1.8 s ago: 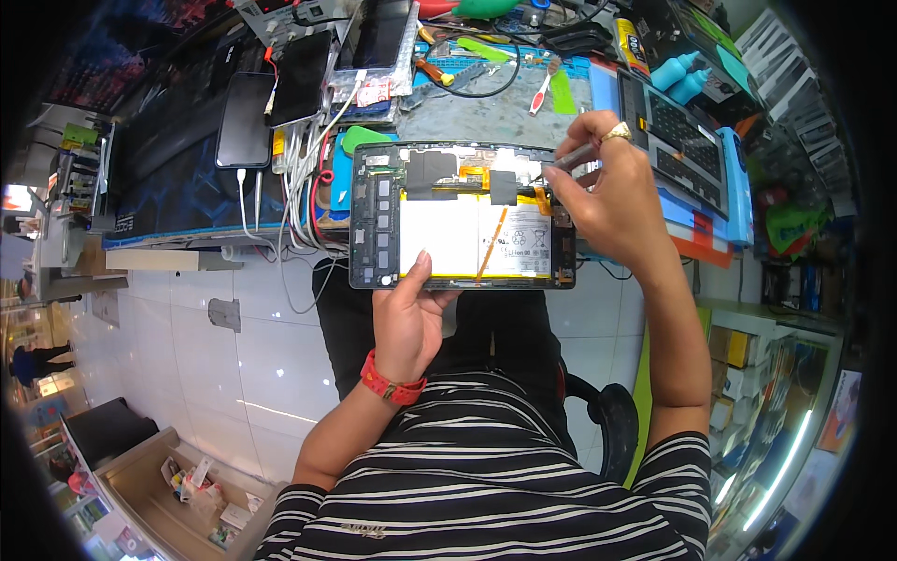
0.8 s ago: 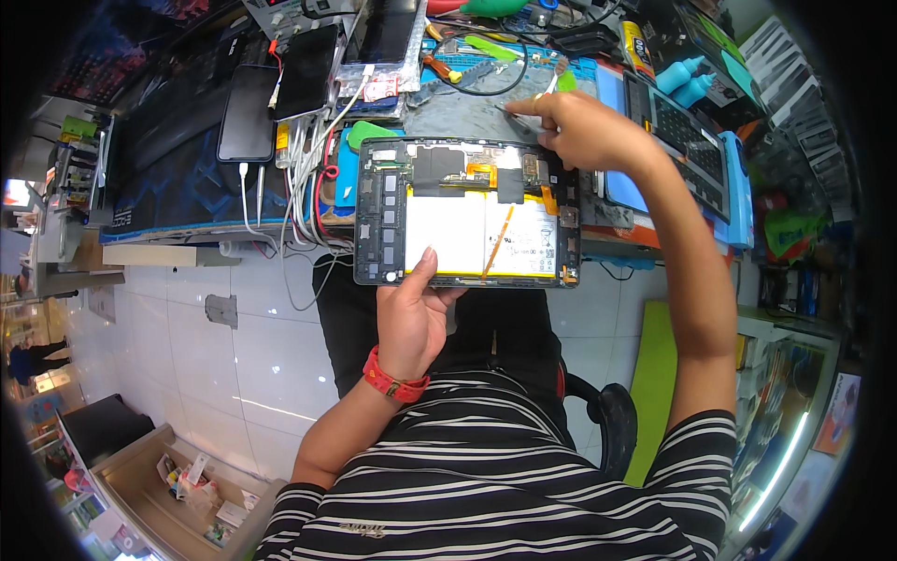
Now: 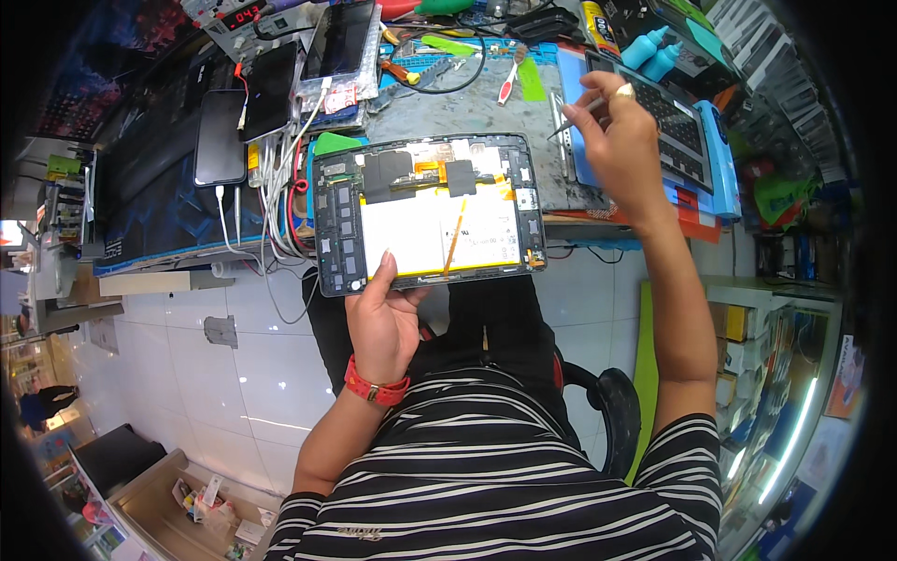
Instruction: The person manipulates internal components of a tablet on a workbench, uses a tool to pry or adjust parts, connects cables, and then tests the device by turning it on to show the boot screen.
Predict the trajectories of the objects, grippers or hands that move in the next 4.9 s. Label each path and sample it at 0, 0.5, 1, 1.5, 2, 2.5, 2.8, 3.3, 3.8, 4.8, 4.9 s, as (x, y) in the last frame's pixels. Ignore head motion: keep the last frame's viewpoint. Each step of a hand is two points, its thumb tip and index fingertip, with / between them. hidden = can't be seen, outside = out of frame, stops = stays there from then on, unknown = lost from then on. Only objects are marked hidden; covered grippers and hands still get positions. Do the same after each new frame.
small precision screwdriver: (576, 119) (579, 169) (578, 168) (577, 168) (568, 162) (572, 167) (571, 168) (582, 155) (516, 112) (502, 112) (503, 111)
right hand: (574, 110)/(581, 87) (566, 171)/(579, 143) (566, 168)/(580, 143) (565, 168)/(579, 144) (551, 168)/(572, 151) (551, 175)/(568, 151) (549, 169)/(576, 150) (571, 156)/(591, 138) (519, 114)/(532, 115) (532, 116)/(509, 105) (536, 116)/(510, 102)

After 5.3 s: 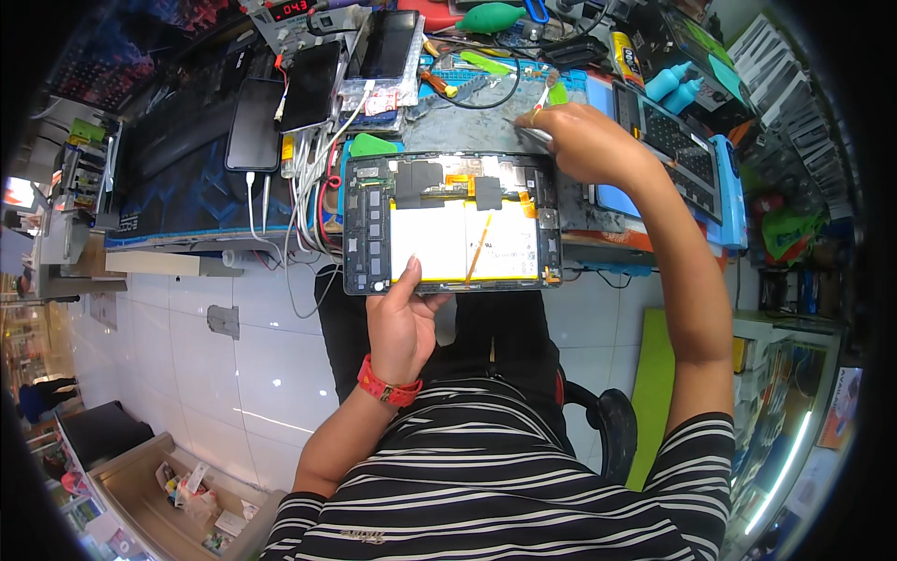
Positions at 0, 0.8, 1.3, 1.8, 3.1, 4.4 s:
small precision screwdriver: (537, 136) (597, 157) (592, 194) (593, 192) (580, 190) (597, 156)
right hand: (569, 144)/(527, 123) (598, 158)/(602, 132) (581, 198)/(595, 169) (581, 196)/(595, 168) (562, 189)/(584, 175) (581, 151)/(600, 153)

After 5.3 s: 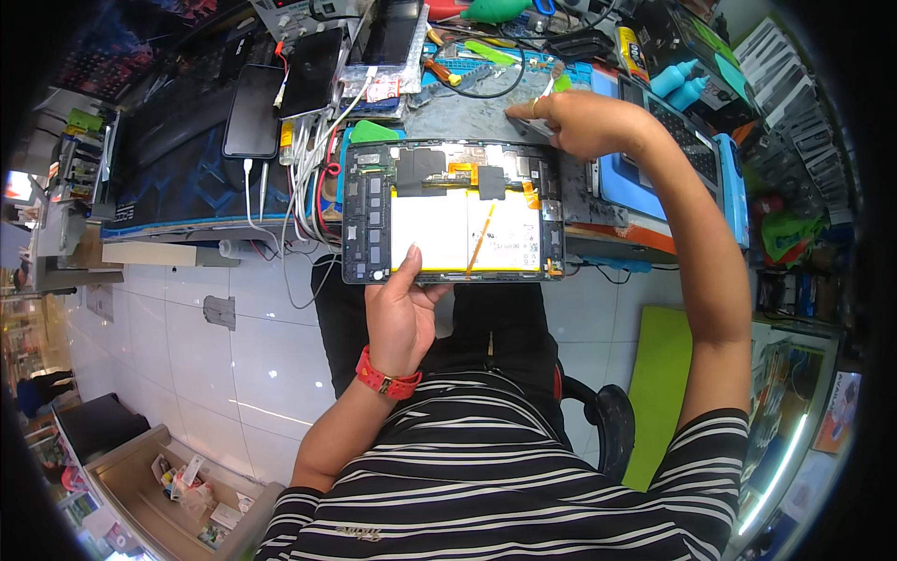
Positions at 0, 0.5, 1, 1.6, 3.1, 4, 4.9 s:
small precision screwdriver: (538, 128) (598, 139) (601, 201) (600, 199) (600, 199) (606, 159) (541, 132)
right hand: (574, 134)/(518, 111) (598, 133)/(604, 119) (595, 195)/(611, 167) (593, 196)/(607, 169) (580, 204)/(600, 188) (590, 149)/(607, 149) (581, 145)/(528, 124)

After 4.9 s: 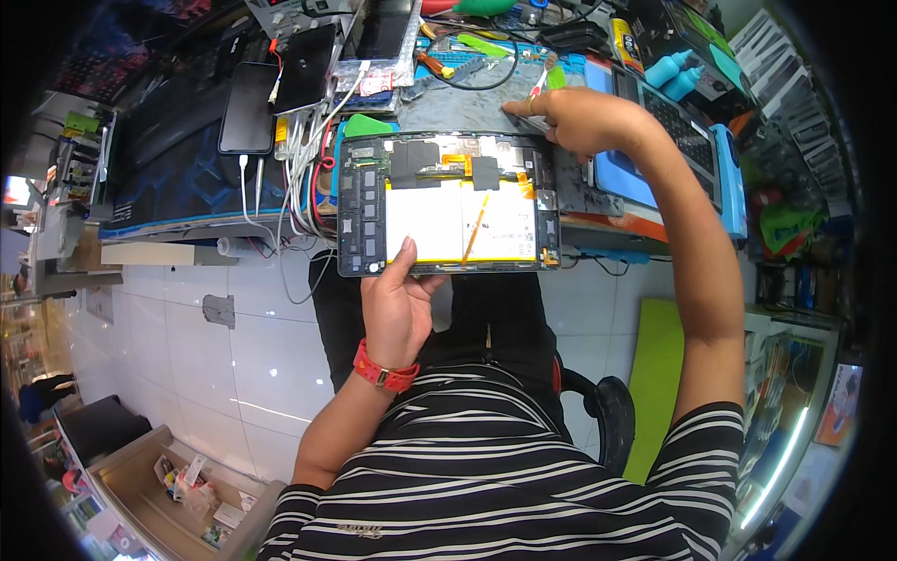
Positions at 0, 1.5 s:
small precision screwdriver: (537, 123) (462, 104)
right hand: (577, 135)/(524, 115) (489, 107)/(472, 97)

